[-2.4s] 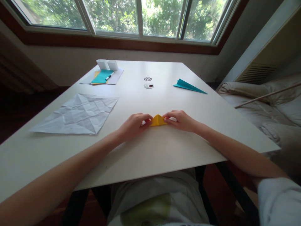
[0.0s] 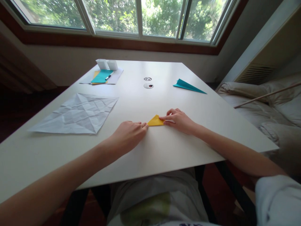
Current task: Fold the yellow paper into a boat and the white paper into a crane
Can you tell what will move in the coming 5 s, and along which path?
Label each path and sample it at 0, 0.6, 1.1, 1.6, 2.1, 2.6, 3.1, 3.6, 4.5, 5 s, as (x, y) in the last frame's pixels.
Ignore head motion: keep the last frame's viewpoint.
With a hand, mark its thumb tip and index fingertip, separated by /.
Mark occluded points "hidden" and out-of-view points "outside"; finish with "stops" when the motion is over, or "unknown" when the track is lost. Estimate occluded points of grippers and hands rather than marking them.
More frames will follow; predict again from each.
yellow origami paper: (156, 121) (156, 120) (156, 120) (157, 121) (149, 119) (151, 122) (157, 113) (156, 115) (158, 123) (158, 123)
left hand: (143, 132)/(148, 128) (148, 125)/(150, 121) (151, 121)/(151, 122) (158, 123)/(156, 122) (154, 119)/(152, 117) (155, 121)/(152, 119) (152, 113)/(155, 110) (154, 116)/(152, 108) (155, 124)/(155, 125) (155, 123)/(156, 123)
right hand: (164, 122)/(159, 119) (166, 122)/(158, 118) (163, 124)/(158, 119) (161, 119)/(159, 117) (158, 121)/(158, 117) (155, 125)/(156, 119) (163, 112)/(159, 110) (161, 117)/(160, 114) (161, 120)/(158, 120) (158, 125)/(158, 120)

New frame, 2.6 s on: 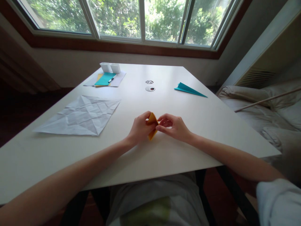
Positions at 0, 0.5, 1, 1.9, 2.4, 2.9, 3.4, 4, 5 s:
yellow origami paper: (153, 126) (159, 117) (158, 119) (160, 126) (159, 127) (160, 125) (159, 126) (159, 127) (160, 122)
left hand: (157, 124)/(154, 123) (155, 117)/(157, 114) (156, 120)/(154, 112) (157, 127)/(157, 128) (156, 127)/(158, 126) (155, 139)/(158, 126) (153, 144)/(161, 135) (156, 130)/(157, 125) (159, 123)/(158, 123)
right hand: (157, 129)/(158, 123) (165, 116)/(161, 114) (163, 121)/(162, 118) (163, 123)/(160, 123) (160, 128)/(160, 124) (160, 129)/(159, 119) (164, 125)/(159, 120) (163, 126)/(160, 122) (163, 121)/(161, 121)

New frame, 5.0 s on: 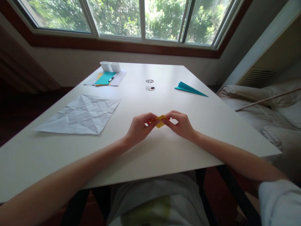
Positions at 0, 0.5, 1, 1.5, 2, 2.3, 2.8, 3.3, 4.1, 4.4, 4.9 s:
yellow origami paper: (160, 121) (161, 125) (160, 127) stops
left hand: (159, 122)/(159, 122) (159, 121)/(159, 121) (159, 121)/(159, 121) (157, 120)/(156, 120) (153, 123)/(153, 124) (149, 123)/(151, 124) (153, 122)/(153, 122) (155, 128)/(153, 126) (155, 127)/(159, 130) (158, 127)/(158, 133) (160, 129)/(160, 131)
right hand: (164, 120)/(162, 120) (164, 121)/(161, 120) (164, 121)/(161, 121) (166, 120)/(163, 120) (171, 121)/(169, 122) (170, 124)/(169, 125) (167, 123)/(167, 125) (167, 124)/(167, 128) (166, 136)/(161, 136) (165, 129)/(162, 133) (163, 129)/(159, 126)

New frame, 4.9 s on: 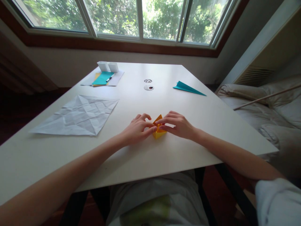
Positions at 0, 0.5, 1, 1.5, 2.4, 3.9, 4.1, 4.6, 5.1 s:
yellow origami paper: (159, 127) (159, 128) (161, 128) (160, 128) (159, 116) (162, 122) (161, 122) (158, 122) (158, 125)
left hand: (157, 129)/(158, 131) (157, 129)/(157, 131) (158, 130)/(160, 131) (155, 124)/(159, 123) (158, 120)/(161, 115) (160, 124)/(160, 124) (161, 124)/(159, 124) (158, 123)/(156, 123) (159, 121)/(156, 123)
right hand: (160, 129)/(156, 126) (161, 128)/(160, 128) (161, 127)/(156, 125) (163, 126)/(161, 125) (163, 117)/(162, 118) (162, 117)/(161, 117) (162, 118)/(160, 117) (160, 121)/(158, 123) (160, 126)/(157, 126)

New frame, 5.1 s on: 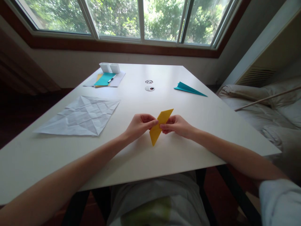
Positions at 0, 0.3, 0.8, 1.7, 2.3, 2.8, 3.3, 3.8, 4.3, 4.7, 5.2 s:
yellow origami paper: (159, 126) (159, 128) (159, 130) (158, 121) (162, 116) (162, 114) (157, 117) (158, 124) (159, 125) (158, 126) (162, 120)
left hand: (160, 122)/(158, 124) (160, 123)/(158, 126) (162, 124)/(159, 127) (159, 119)/(155, 122) (160, 125)/(158, 119) (162, 125)/(156, 118) (155, 118)/(153, 118) (158, 118)/(158, 124) (155, 125)/(154, 124) (155, 125)/(155, 124) (154, 119)/(154, 118)
right hand: (161, 127)/(159, 127) (162, 120)/(159, 121) (164, 118)/(164, 119) (163, 118)/(160, 118) (162, 120)/(159, 118) (162, 120)/(159, 118) (163, 120)/(167, 109) (164, 123)/(164, 124) (163, 125)/(165, 126) (163, 125)/(163, 127) (167, 120)/(166, 121)

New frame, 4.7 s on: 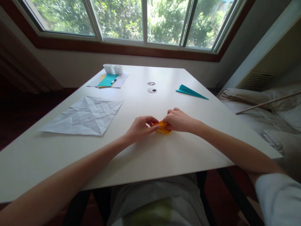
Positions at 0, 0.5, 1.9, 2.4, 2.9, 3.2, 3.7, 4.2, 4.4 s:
yellow origami paper: (164, 127) (166, 122) (202, 96) stops
creased white paper sheet: (88, 116) (88, 116) (88, 116) (88, 116) (95, 114) (130, 115) (156, 127) stops
left hand: (160, 126)/(160, 125) (160, 121)/(158, 119) (154, 119)/(153, 122) (132, 112)/(131, 114) (110, 111)/(103, 113) (133, 118)/(134, 119) (152, 133)/(158, 128) (138, 133)/(139, 113) (136, 128)/(134, 111)
right hand: (167, 126)/(167, 128) (171, 121)/(170, 123) (201, 96)/(199, 94) (178, 109)/(177, 111) (175, 114)/(173, 116) (174, 115)/(171, 117) (169, 127)/(162, 119) unknown

